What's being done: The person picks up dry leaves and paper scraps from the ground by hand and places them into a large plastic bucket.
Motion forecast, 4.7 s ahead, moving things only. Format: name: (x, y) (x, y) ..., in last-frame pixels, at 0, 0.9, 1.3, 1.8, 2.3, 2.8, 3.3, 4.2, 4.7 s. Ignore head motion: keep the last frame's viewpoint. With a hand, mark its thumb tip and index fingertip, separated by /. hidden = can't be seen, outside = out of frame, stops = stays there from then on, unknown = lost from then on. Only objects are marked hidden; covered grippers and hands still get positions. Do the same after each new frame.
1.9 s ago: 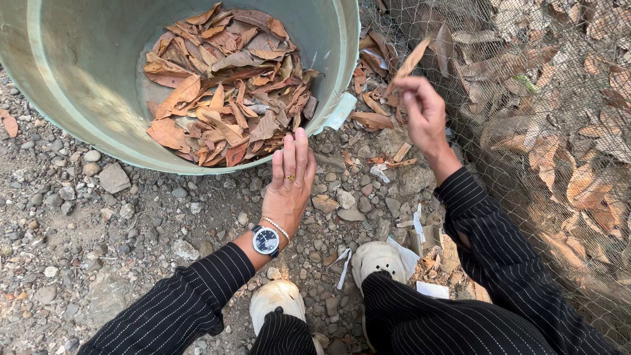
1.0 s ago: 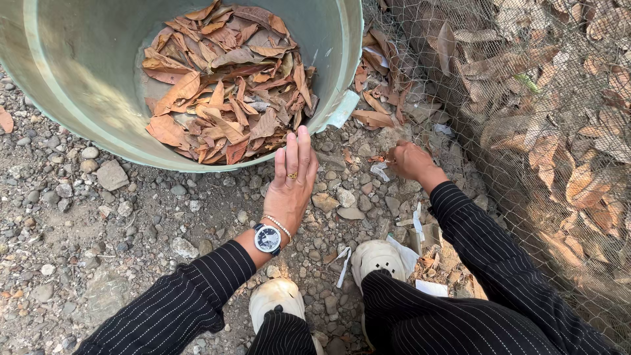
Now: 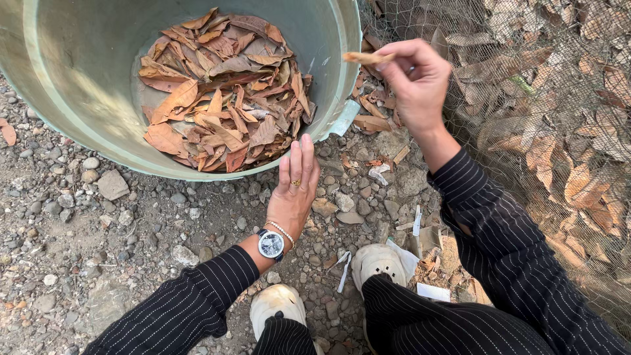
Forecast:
broad brown dry leaf: (372, 123) (368, 123) (391, 65) (317, 88) hidden hidden hidden hidden hidden
curled orange-tan leaf: (371, 106) (371, 106) (371, 106) (371, 106) (371, 106) (371, 109) (383, 71) hidden hidden
right hand: (378, 61)/(380, 54) (385, 136)/(379, 129) (404, 97)/(399, 89) (351, 109)/(348, 79) (381, 124)/(377, 119) (377, 138)/(377, 121) (400, 109)/(397, 89) (377, 140)/(369, 129) (377, 153)/(376, 131)

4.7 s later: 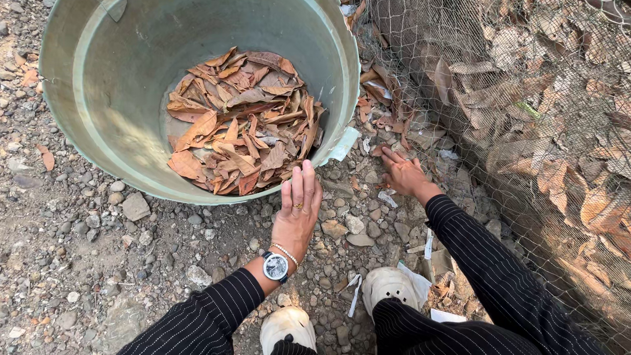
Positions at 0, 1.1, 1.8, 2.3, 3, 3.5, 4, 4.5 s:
curled brown leaf piece: hidden hidden hidden hidden hidden hidden (407, 124) (376, 87)
right hand: (385, 174)/(383, 154) (390, 123)/(378, 110) (381, 185)/(380, 184) (390, 177)/(393, 179) (379, 159)/(380, 157) (376, 157)/(378, 151) (399, 151)/(392, 148) (387, 97)/(392, 99)

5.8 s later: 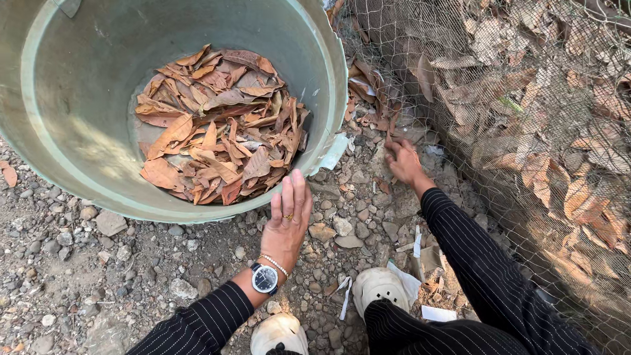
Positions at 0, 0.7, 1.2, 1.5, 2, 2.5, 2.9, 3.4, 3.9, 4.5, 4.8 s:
slender reddish dry leaf: (391, 128) (374, 101) (297, 149) stops
small reddish-brown leaf fragment: (383, 185) (383, 185) (383, 185) (383, 185) (380, 186) (381, 134) (310, 131) hidden hidden hidden hidden
brown dry leaf: hidden hidden hidden (366, 123) (366, 123) (366, 123) (366, 123) (366, 123) (361, 121) (367, 94) (347, 65)
right hand: (388, 156)/(387, 145) (392, 123)/(380, 120) (357, 130)/(343, 121) (388, 175)/(385, 170) (382, 186)/(386, 182) (389, 128)/(388, 130) (332, 106)/(330, 93) (372, 156)/(363, 137) (374, 143)/(369, 128) (388, 121)/(379, 107) (378, 110)/(369, 80)

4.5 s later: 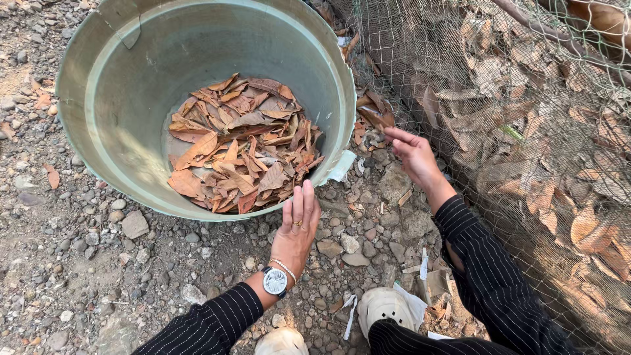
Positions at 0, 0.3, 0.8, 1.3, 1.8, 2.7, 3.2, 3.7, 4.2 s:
large green plastic bucket: (207, 103) (207, 103) (204, 106) (204, 99) (206, 98) (206, 107) (206, 101) (163, 76) (181, 79)
brown dry leaf: (376, 118) (357, 89) (295, 134) (295, 134) (295, 134) (295, 134) hidden hidden hidden
ragged orange dry leaf: (360, 132) (360, 132) (360, 132) (360, 132) (355, 123) (340, 95) hidden hidden hidden
left hand: (301, 222)/(308, 193) (300, 222)/(306, 195) (298, 217)/(304, 190) (301, 221)/(305, 192) (305, 224)/(311, 196) (300, 217)/(305, 189) (276, 199)/(289, 189) (175, 150)/(176, 139) (191, 157)/(192, 150)
right hand: (394, 142)/(386, 130) (382, 127)/(375, 102) (375, 127)/(366, 116) (362, 136)/(364, 124) (358, 125)/(363, 124) (352, 98)/(353, 93) (335, 123)/(333, 108) (328, 145)/(324, 128) (283, 175)/(270, 165)

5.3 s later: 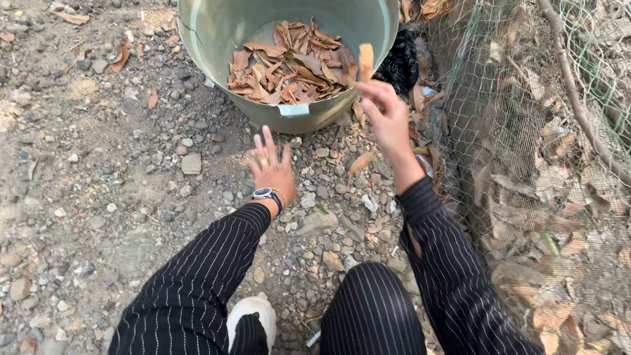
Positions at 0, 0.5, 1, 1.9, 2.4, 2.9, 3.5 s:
short orange-tan leaf: (366, 61) (340, 94) stops
oval orange dry leaf: (361, 164) (361, 164) (362, 167) (351, 69) (335, 69) stops
left hand: (284, 169)/(285, 138) (314, 189)/(317, 166) (323, 183)/(329, 162) (367, 146)/(361, 138) (382, 159)/(382, 142) (347, 168)/(351, 151) (354, 173)/(355, 155)
right hand: (363, 102)/(358, 85) (379, 138)/(375, 131) (374, 160)/(376, 154) (384, 61)/(384, 57) (431, 153)/(429, 145) (428, 161)/(447, 148) (429, 167)/(434, 158)

